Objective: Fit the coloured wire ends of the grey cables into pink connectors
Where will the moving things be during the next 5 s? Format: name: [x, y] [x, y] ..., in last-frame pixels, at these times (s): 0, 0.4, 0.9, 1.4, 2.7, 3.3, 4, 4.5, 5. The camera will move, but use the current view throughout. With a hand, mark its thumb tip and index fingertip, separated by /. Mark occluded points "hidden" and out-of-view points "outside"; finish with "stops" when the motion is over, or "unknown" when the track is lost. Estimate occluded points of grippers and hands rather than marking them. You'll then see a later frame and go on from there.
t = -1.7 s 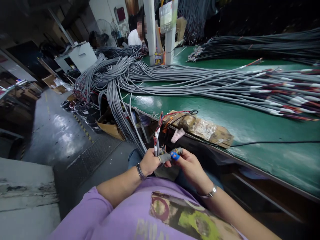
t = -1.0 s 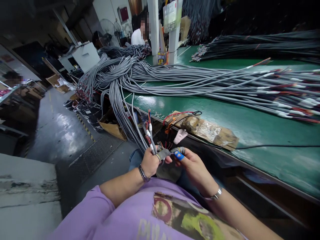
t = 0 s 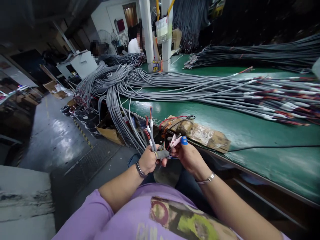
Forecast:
bunch of grey cables with coloured wire ends: [152, 140] [156, 141] [150, 143] [150, 141] [148, 141] [151, 143] [157, 149] [156, 150] [149, 147]
left hand: [169, 152]/[165, 157] [172, 152]/[167, 158] [169, 154]/[165, 161] [170, 150]/[165, 157] [167, 149]/[163, 156] [169, 150]/[165, 158] [173, 161]/[168, 169] [173, 161]/[169, 169] [166, 154]/[164, 161]
right hand: [182, 138]/[172, 144] [181, 136]/[173, 141] [179, 138]/[174, 143] [179, 138]/[174, 142] [180, 137]/[173, 142] [183, 136]/[175, 143] [172, 153]/[173, 158] [169, 157]/[170, 160] [168, 154]/[170, 159]

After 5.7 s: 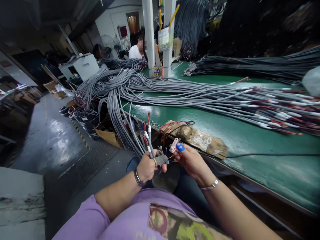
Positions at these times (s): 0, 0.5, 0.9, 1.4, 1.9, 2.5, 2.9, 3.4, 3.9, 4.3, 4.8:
bunch of grey cables with coloured wire ends: [150, 145] [155, 145] [154, 145] [154, 146] [149, 145] [152, 145] [149, 149] [145, 150] [146, 146] [147, 145] [139, 150]
left hand: [168, 156]/[165, 162] [173, 156]/[169, 163] [172, 156]/[168, 162] [172, 157]/[167, 163] [167, 152]/[164, 161] [170, 153]/[166, 159] [166, 156]/[164, 163] [168, 165]/[167, 163] [169, 158]/[168, 156] [169, 158]/[167, 155] [158, 162]/[158, 159]
right hand: [178, 144]/[176, 150] [180, 140]/[175, 147] [180, 141]/[174, 146] [184, 139]/[174, 147] [182, 140]/[171, 146] [183, 139]/[174, 145] [172, 159]/[170, 161] [177, 151]/[174, 157] [181, 140]/[173, 146] [183, 140]/[174, 147] [182, 152]/[177, 154]

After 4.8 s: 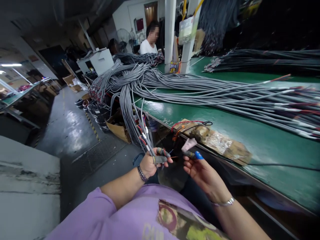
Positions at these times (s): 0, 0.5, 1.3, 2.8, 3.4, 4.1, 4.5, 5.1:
bunch of grey cables with coloured wire ends: [150, 145] [157, 148] [175, 158] [169, 155] [172, 157] [164, 153] [166, 154] [161, 152]
left hand: [168, 159]/[168, 156] [171, 161]/[172, 158] [176, 173]/[179, 170] [183, 168]/[184, 169] [185, 173]/[177, 174] [178, 164]/[173, 171] [180, 164]/[175, 174] [174, 159]/[171, 168]
right hand: [195, 152]/[189, 155] [191, 159]/[188, 160] [170, 169]/[177, 174] [180, 169]/[179, 169] [178, 162]/[180, 167] [178, 162]/[177, 163] [184, 157]/[183, 161] [177, 166]/[178, 168]

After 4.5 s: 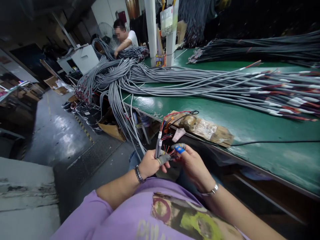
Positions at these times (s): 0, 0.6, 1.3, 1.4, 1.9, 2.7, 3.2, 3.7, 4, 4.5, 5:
bunch of grey cables with coloured wire ends: [158, 147] [153, 146] [161, 136] [161, 135] [162, 133] [163, 133] [165, 133] [163, 138] stops
left hand: [172, 154]/[168, 165] [166, 151]/[164, 160] [172, 153]/[169, 156] [172, 151]/[170, 155] [171, 149]/[169, 154] [171, 149]/[170, 153] [172, 149]/[172, 153] [173, 152]/[169, 157] [172, 148]/[169, 154] [175, 146]/[172, 152] [177, 148]/[171, 155]
right hand: [175, 147]/[175, 151] [170, 157]/[171, 159] [185, 134]/[177, 140] [182, 134]/[177, 139] [184, 132]/[179, 140] [184, 130]/[176, 137] [183, 129]/[175, 135] [185, 131]/[176, 136] [186, 132]/[177, 137] [184, 132]/[174, 135] [188, 130]/[176, 136]

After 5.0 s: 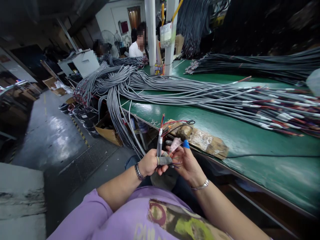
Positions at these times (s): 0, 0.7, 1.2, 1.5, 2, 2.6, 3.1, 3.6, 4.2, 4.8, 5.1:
bunch of grey cables with coloured wire ends: [159, 144] [160, 145] [159, 146] [155, 148] [156, 145] [154, 149] [155, 147] [157, 148] [159, 155] [156, 151] [159, 153]
left hand: [173, 157]/[167, 164] [174, 155]/[169, 164] [174, 156]/[168, 165] [170, 156]/[166, 165] [171, 153]/[167, 162] [169, 157]/[165, 166] [169, 153]/[166, 162] [171, 154]/[167, 161] [173, 164]/[168, 169] [170, 160]/[167, 167] [174, 165]/[171, 173]
right hand: [184, 140]/[173, 145] [183, 141]/[172, 147] [186, 139]/[174, 144] [179, 142]/[174, 146] [181, 140]/[172, 144] [182, 141]/[174, 145] [181, 142]/[174, 148] [181, 140]/[172, 143] [171, 161]/[170, 162] [172, 164]/[171, 160] [171, 163]/[172, 165]

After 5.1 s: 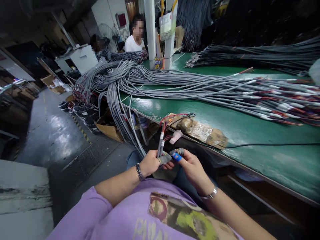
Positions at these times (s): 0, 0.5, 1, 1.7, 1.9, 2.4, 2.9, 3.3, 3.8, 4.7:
bunch of grey cables with coloured wire ends: [161, 146] [155, 146] [153, 146] [150, 142] [150, 140] [156, 135] [158, 136] [155, 142] [157, 138] [154, 141]
left hand: [175, 157]/[172, 164] [169, 152]/[168, 159] [167, 151]/[165, 158] [165, 148]/[163, 158] [166, 148]/[163, 157] [170, 147]/[168, 154] [172, 148]/[169, 155] [171, 151]/[167, 160] [172, 146]/[168, 154] [168, 145]/[167, 154]
right hand: [172, 154]/[173, 157] [171, 150]/[174, 156] [171, 150]/[169, 154] [181, 143]/[177, 148] [184, 136]/[176, 142] [184, 133]/[174, 140] [184, 130]/[174, 136] [181, 133]/[175, 137] stops

